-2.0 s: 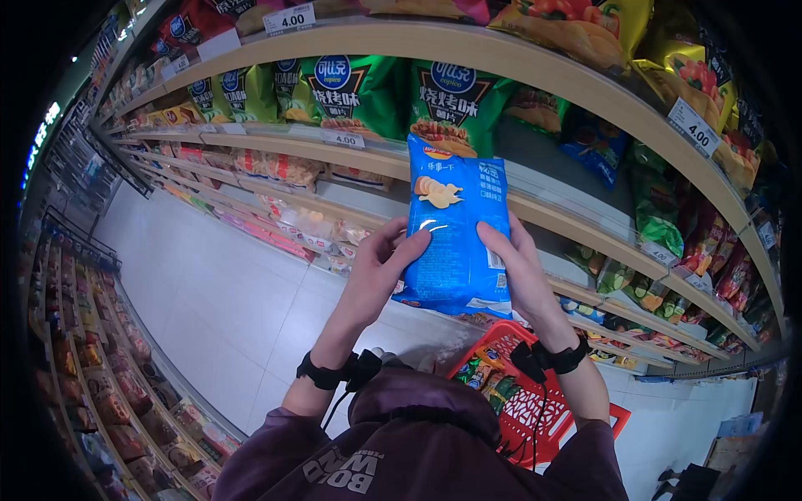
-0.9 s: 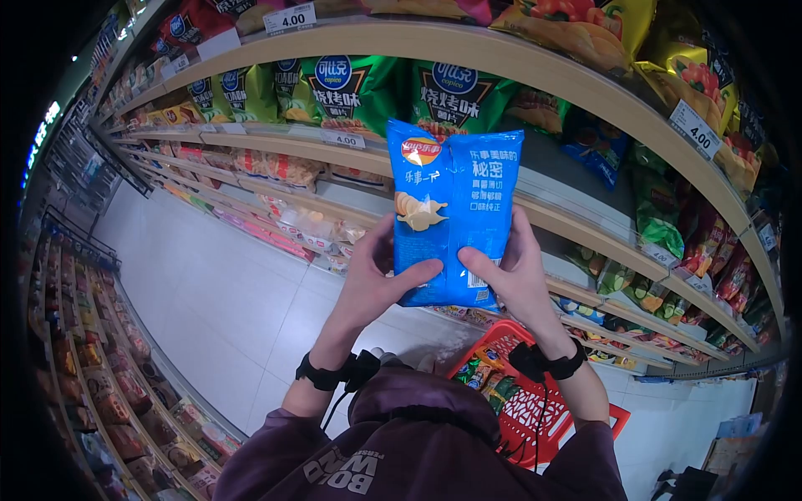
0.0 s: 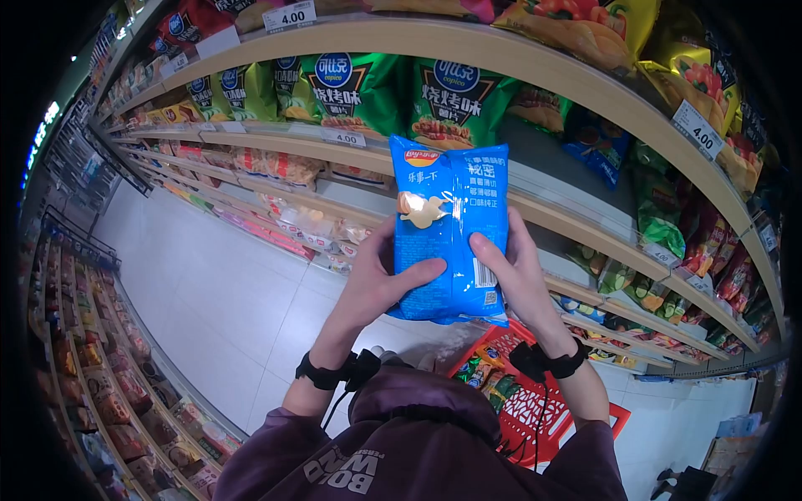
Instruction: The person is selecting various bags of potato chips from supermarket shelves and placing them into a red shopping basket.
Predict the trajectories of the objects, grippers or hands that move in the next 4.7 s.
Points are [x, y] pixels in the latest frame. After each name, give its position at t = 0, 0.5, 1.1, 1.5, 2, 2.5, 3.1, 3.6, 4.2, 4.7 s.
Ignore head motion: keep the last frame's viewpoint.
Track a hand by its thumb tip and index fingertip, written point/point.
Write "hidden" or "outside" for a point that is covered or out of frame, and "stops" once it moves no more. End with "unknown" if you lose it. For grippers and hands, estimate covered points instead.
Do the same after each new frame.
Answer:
blue Lay's chip bag: [450, 230] [453, 230] [484, 216] [471, 224] [461, 217] [473, 228] [453, 236] [454, 235] [441, 220] [481, 239]
left hand: [442, 265]/[426, 220] [448, 266]/[429, 221] [435, 262]/[436, 234] [436, 258]/[432, 226] [428, 257]/[424, 223] [434, 273]/[425, 227] [428, 264]/[418, 219] [429, 260]/[419, 219] [435, 265]/[418, 229] [442, 262]/[425, 211]
right hand: [474, 239]/[480, 208] [477, 239]/[482, 210] [458, 277]/[480, 223] [495, 238]/[485, 216] [478, 255]/[482, 207] [478, 272]/[486, 215] [481, 254]/[482, 214] [481, 251]/[482, 213] [465, 261]/[485, 205] [485, 264]/[473, 232]

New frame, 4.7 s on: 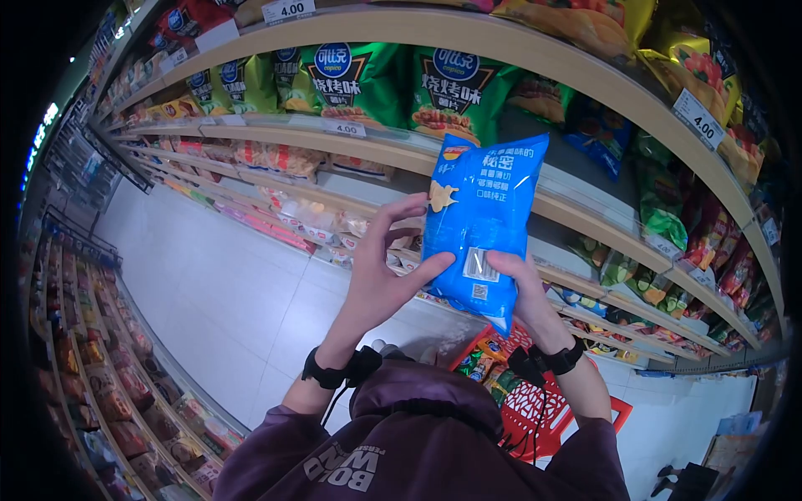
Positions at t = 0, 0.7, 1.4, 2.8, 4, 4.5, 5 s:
blue Lay's chip bag: [482, 225] [451, 221] [436, 248] [508, 349] hidden hidden hidden
green Lay's chip bag: [660, 205] [660, 205] [660, 205] [660, 205] [660, 205] [660, 205] [679, 200]
left hand: [444, 249]/[426, 197] [434, 259]/[415, 211] [414, 236]/[408, 216] [382, 349]/[378, 341] [362, 363]/[357, 364] [357, 379]/[353, 381] [385, 330]/[384, 326]
right hand: [486, 251]/[474, 220] [459, 263]/[476, 211] [459, 238]/[462, 222] [501, 353]/[516, 343] [564, 235]/[570, 225] [648, 210]/[678, 203] [682, 201]/[695, 209]

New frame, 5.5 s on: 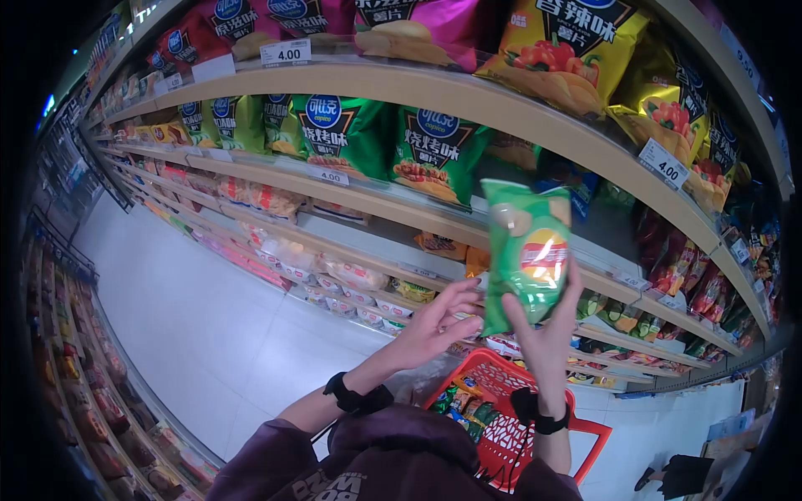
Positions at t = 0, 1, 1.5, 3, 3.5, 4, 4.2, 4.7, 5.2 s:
green Lay's chip bag: [526, 257] [456, 292] [443, 284] [455, 262] [449, 263] [441, 280] stops
left hand: [477, 326]/[477, 289] [449, 352]/[442, 306] [440, 342]/[430, 299] [412, 306]/[413, 283] [432, 307]/[427, 278] [416, 288]/[408, 266] stops
right hand: [512, 300]/[567, 258] [482, 286]/[480, 261] [459, 310]/[474, 268] [456, 308]/[473, 261] [475, 285]/[481, 253] [472, 284]/[483, 251] [474, 284]/[480, 252] [473, 287]/[478, 255] [469, 289]/[477, 253]

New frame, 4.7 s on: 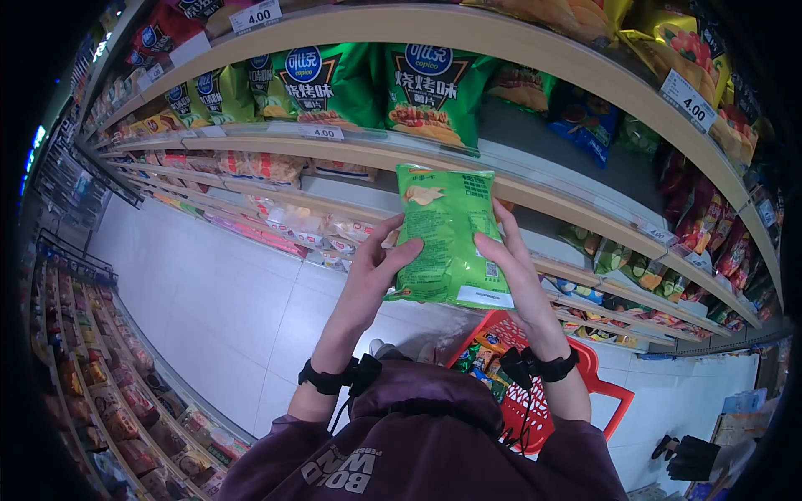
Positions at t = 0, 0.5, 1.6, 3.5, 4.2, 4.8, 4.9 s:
green Lay's chip bag: [447, 235] [446, 234] [486, 348] [441, 352] stops
red shopping basket: [519, 380] [519, 380] [519, 380] [519, 380] [476, 361] [464, 354] [460, 354]
left hand: [414, 242]/[407, 218] [412, 244]/[405, 218] [370, 360]/[362, 357] [309, 406]/[308, 406] [299, 403]/[298, 402] [295, 401]/[293, 399] [290, 386]/[288, 386]
right hand: [482, 237]/[488, 201] [477, 239]/[487, 199] [483, 357]/[491, 339] [571, 429]/[585, 429] [542, 441]/[560, 439] [538, 423]/[556, 420] [535, 425]/[554, 421]

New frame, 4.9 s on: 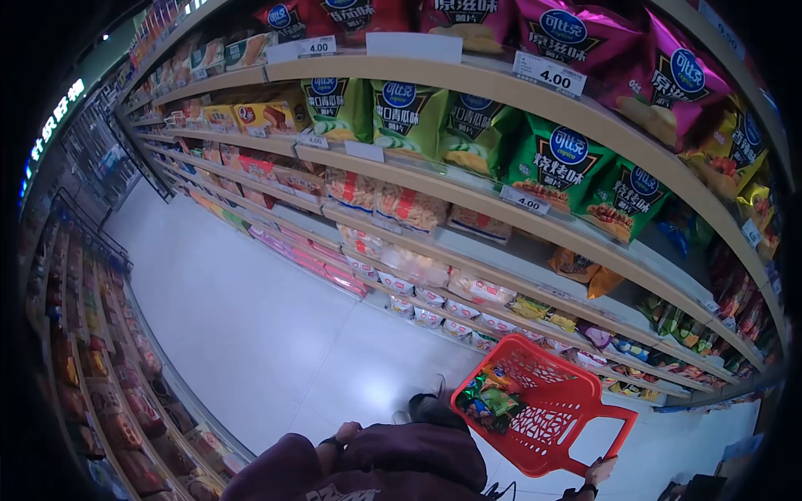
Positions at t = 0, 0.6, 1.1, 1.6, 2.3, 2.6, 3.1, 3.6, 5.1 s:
lime-green Copico cucumber chip bag: [407, 120] [407, 120] [407, 120] [409, 120] [386, 136] [375, 178] [363, 191] [367, 196] [370, 183]
red shopping basket: [530, 405] [511, 389] stops
left hand: [367, 433]/[361, 432] [408, 303]/[411, 300] [358, 137]/[355, 118] [383, 102]/[371, 81] [357, 150]/[356, 129] [336, 163]/[349, 153] [322, 188]/[338, 168] [321, 205]/[338, 168] [321, 190]/[334, 166]
right hand: [601, 460]/[616, 455] [574, 389]/[588, 384] [427, 154]/[447, 129] [424, 93]/[446, 82] [380, 151]/[401, 104] [367, 177]/[402, 151] [363, 182]/[391, 165] [355, 199]/[390, 169] [357, 195]/[387, 179]

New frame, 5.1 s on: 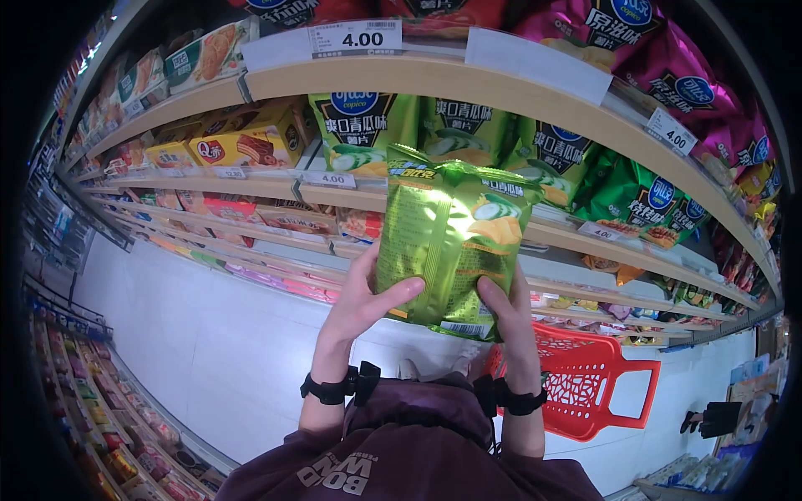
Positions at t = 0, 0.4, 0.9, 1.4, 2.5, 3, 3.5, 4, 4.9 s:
lime-green Copico cucumber chip bag: [451, 244] [456, 243] [447, 261] [446, 279] [440, 260] [444, 266] [439, 246] [457, 239] [495, 335]
left hand: [420, 288]/[412, 237] [427, 304]/[413, 238] [418, 286]/[401, 231] [408, 265]/[409, 232] [386, 252]/[407, 221] [395, 259]/[403, 212] [417, 301]/[397, 223] [446, 304]/[427, 231] [476, 355]/[478, 313]
right hand: [474, 285]/[488, 244] [469, 301]/[494, 244] [478, 286]/[508, 231] [494, 269]/[509, 229] [465, 311]/[489, 259] [483, 308]/[492, 257] [469, 307]/[485, 278] [429, 316]/[473, 249] [509, 362]/[523, 304]

